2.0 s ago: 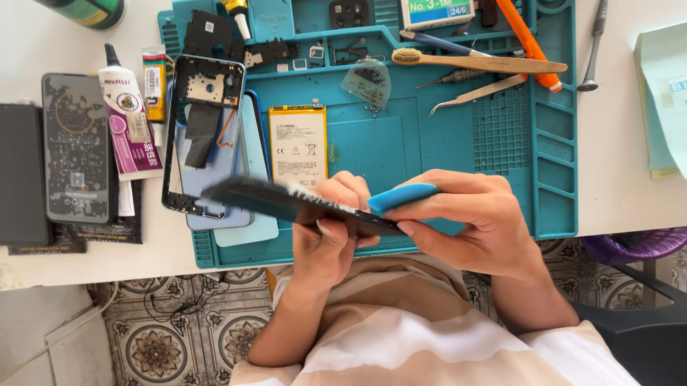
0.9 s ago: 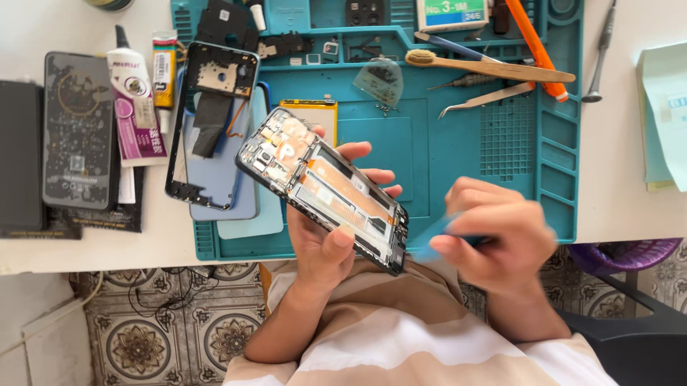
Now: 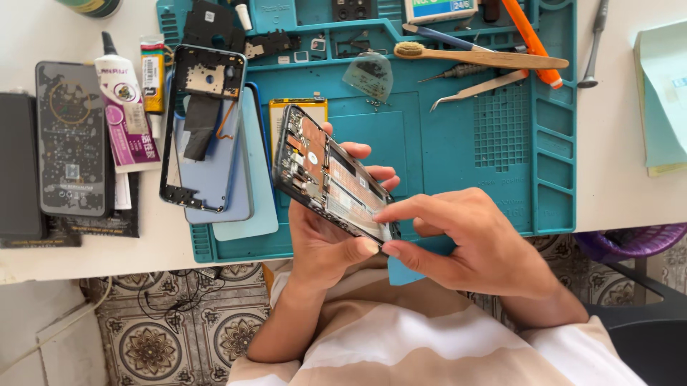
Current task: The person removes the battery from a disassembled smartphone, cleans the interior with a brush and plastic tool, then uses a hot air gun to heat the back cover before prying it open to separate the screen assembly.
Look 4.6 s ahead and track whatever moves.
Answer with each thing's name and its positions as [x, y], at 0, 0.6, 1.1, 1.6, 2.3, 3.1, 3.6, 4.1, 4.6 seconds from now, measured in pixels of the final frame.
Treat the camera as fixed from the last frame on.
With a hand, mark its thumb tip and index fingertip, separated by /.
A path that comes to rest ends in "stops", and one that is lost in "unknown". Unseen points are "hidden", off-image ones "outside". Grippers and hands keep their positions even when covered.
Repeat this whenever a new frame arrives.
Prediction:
disassembled smartphone with black screen: [334, 178] [333, 201] [312, 198] [336, 180] [348, 168] [357, 159] [372, 150] [389, 153] [375, 172]
blue plastic pry card: [413, 265] [399, 243] [402, 278] [397, 284] [412, 282] [419, 276] [441, 273] [458, 288] [448, 306]
left hand: [374, 246]/[323, 130] [364, 247]/[360, 176] [335, 234]/[324, 165] [366, 202]/[331, 157] [393, 196]/[352, 163] [407, 191]/[364, 157] [409, 196]/[373, 137] [392, 188]/[378, 145] [383, 206]/[368, 146]
right hand: [392, 248]/[385, 221] [385, 232]/[392, 222] [377, 295]/[360, 235] [389, 255]/[368, 204] [396, 248]/[386, 199] [411, 233]/[403, 192] [428, 226]/[437, 216] [444, 241]/[428, 201] [437, 259]/[420, 207]

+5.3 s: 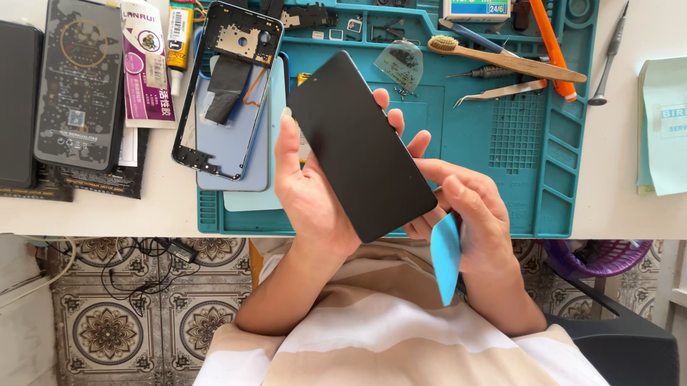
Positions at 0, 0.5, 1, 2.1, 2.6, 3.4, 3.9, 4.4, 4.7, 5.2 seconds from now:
disassembled smartphone with black screen: [361, 146] [363, 149] [360, 155] [343, 178] [328, 178] [325, 195] [318, 300] [346, 265] [371, 214] [433, 189]
blue plastic pry card: [445, 257] [445, 262] [418, 281] [382, 250] [419, 274] [390, 276] [402, 269] [415, 262] [428, 216] [478, 192]
left hand: [282, 118]/[356, 88] [295, 112]/[371, 93] [325, 132]/[369, 110] [309, 202]/[376, 162] [317, 197]/[338, 156] [317, 231]/[345, 159] [341, 284]/[350, 268] [324, 336]/[395, 233] [246, 315]/[436, 179] [427, 252]/[450, 173]
right hand: [460, 179]/[398, 166] [445, 195]/[397, 167] [426, 247]/[418, 197] [379, 198]/[394, 204] [394, 253]/[381, 213] [380, 261]/[368, 216] [400, 260]/[396, 265] [431, 224]/[427, 208] [445, 170]/[442, 155] [490, 150]/[494, 135]

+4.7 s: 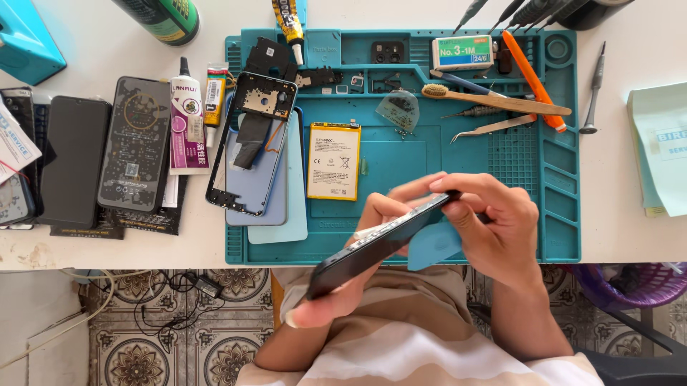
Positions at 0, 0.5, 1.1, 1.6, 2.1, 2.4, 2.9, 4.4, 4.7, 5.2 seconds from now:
disassembled smartphone with black screen: [378, 244] [434, 219] [418, 191] [403, 170] [382, 161] [381, 158] [378, 165] [391, 178] [395, 180] [383, 171]
blue plastic pry card: [435, 244] [478, 220] [445, 261] [416, 254] [398, 260] [401, 260] [448, 196] [443, 221] [446, 216] [425, 213]
left hand: [267, 334]/[430, 211] [432, 278]/[449, 204] [418, 219]/[419, 178] [412, 224]/[399, 170] [395, 217]/[381, 170] [385, 211]/[370, 165] [382, 213]/[374, 164] [402, 231]/[380, 174] [402, 233]/[387, 183] [388, 233]/[369, 177]
right hand: [447, 201]/[444, 188] [485, 182]/[487, 168] [431, 207]/[419, 177] [404, 205]/[402, 162] [383, 208]/[388, 141] [386, 205]/[388, 137] [456, 189]/[469, 209] [434, 213]/[453, 191] [434, 207]/[448, 187] [411, 212]/[420, 193]

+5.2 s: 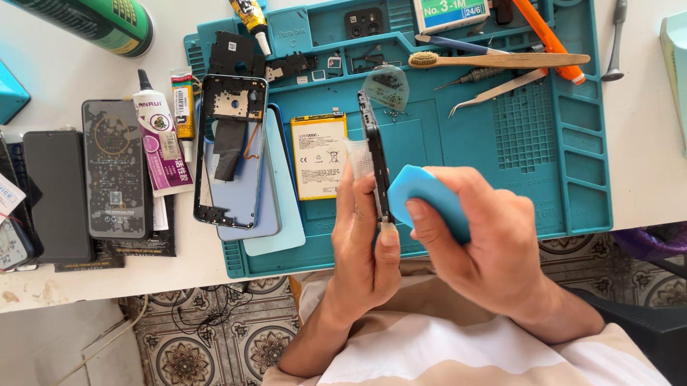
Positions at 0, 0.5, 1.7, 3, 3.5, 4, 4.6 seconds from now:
disassembled smartphone with black screen: [376, 161] [362, 164] [334, 203] [313, 222] [315, 214] [343, 214] [351, 200]
blue plastic pry card: [427, 203] [401, 221] [361, 292] [390, 299] [389, 274] [309, 146] [332, 136]
left hand: [390, 228]/[361, 169] [383, 224]/[369, 176] [332, 227]/[329, 187] [317, 278]/[333, 187] [331, 271]/[339, 191] [364, 254]/[327, 196] [369, 245]/[346, 182]
right hand: [411, 204]/[418, 181] [391, 217]/[400, 194] [381, 307]/[357, 257] [376, 287]/[366, 270] [377, 277]/[366, 252] [319, 153]/[291, 137] [347, 141]/[334, 123]

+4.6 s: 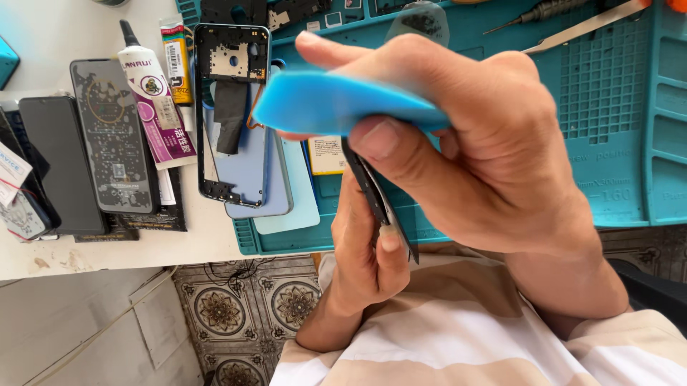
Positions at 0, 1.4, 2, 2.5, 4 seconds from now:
disassembled smartphone with black screen: [370, 182] [421, 147] [362, 182] [347, 204] [333, 186]
blue plastic pry card: [346, 104] [467, 211] [416, 231] [409, 261] [464, 195]
left hand: [392, 231]/[366, 153] [434, 218]/[406, 160] [393, 260]/[320, 125] [337, 255]/[293, 140] [257, 216]/[279, 123]
right hand: [365, 112]/[348, 84] [447, 210]/[459, 203] [417, 244]/[438, 238] [436, 273]/[444, 263] [467, 194]/[474, 199]

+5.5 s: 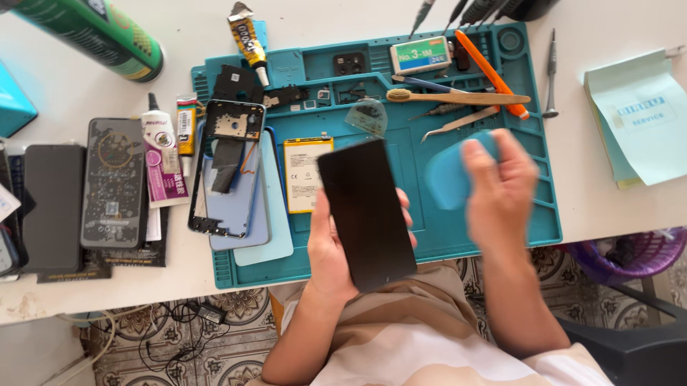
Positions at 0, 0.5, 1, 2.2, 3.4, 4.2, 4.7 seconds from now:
disassembled smartphone with black screen: [366, 214] [343, 200] [378, 217] [335, 216] [381, 235] [436, 164] [412, 157]
left hand: [317, 190]/[389, 185] [314, 232]/[333, 158] [391, 270]/[370, 178] [305, 243]/[304, 179] [336, 189]/[384, 160] [377, 198]/[379, 172] [362, 195]/[356, 166]
right hand: [463, 144]/[464, 166] [394, 259]/[400, 180] [400, 265]/[391, 190] [401, 270]/[403, 196] [486, 196]/[483, 171] [498, 131]/[497, 118] [545, 141]/[468, 119]

